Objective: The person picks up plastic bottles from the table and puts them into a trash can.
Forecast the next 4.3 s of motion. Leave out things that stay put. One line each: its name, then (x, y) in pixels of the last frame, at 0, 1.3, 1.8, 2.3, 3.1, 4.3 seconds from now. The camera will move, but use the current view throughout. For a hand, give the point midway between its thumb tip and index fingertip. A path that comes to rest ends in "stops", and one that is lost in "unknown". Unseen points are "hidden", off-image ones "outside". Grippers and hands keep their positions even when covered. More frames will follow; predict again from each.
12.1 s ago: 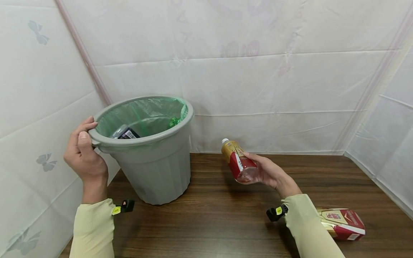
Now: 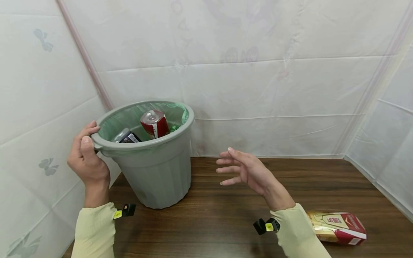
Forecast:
plastic bottle with red and gold label: (331, 227) (331, 227) (331, 227) (331, 227) (323, 226) (318, 219)
right hand: (220, 153) (249, 177) (267, 193) (282, 202) (299, 211) (302, 210)

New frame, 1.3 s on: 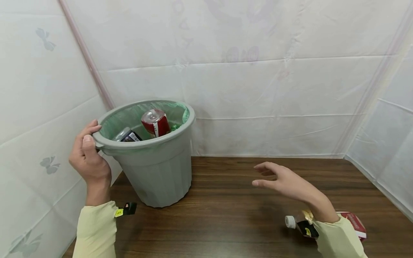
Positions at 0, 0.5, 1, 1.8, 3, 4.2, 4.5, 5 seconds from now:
plastic bottle with red and gold label: (331, 226) (331, 226) (331, 226) (323, 224) (317, 218) (289, 198) (283, 195) (275, 190)
right hand: (249, 176) (267, 192) (283, 202) (299, 211) (302, 209) (280, 187) (277, 183) (273, 181)

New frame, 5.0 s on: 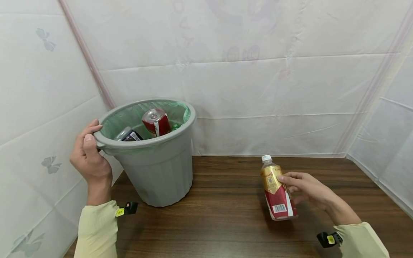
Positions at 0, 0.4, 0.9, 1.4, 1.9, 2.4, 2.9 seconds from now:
plastic bottle with red and gold label: (277, 190) (273, 189) (268, 190) (263, 186) (251, 178) (239, 170) (224, 158)
right hand: (274, 180) (272, 178) (266, 178) (258, 175) (247, 166) (236, 157) (224, 144)

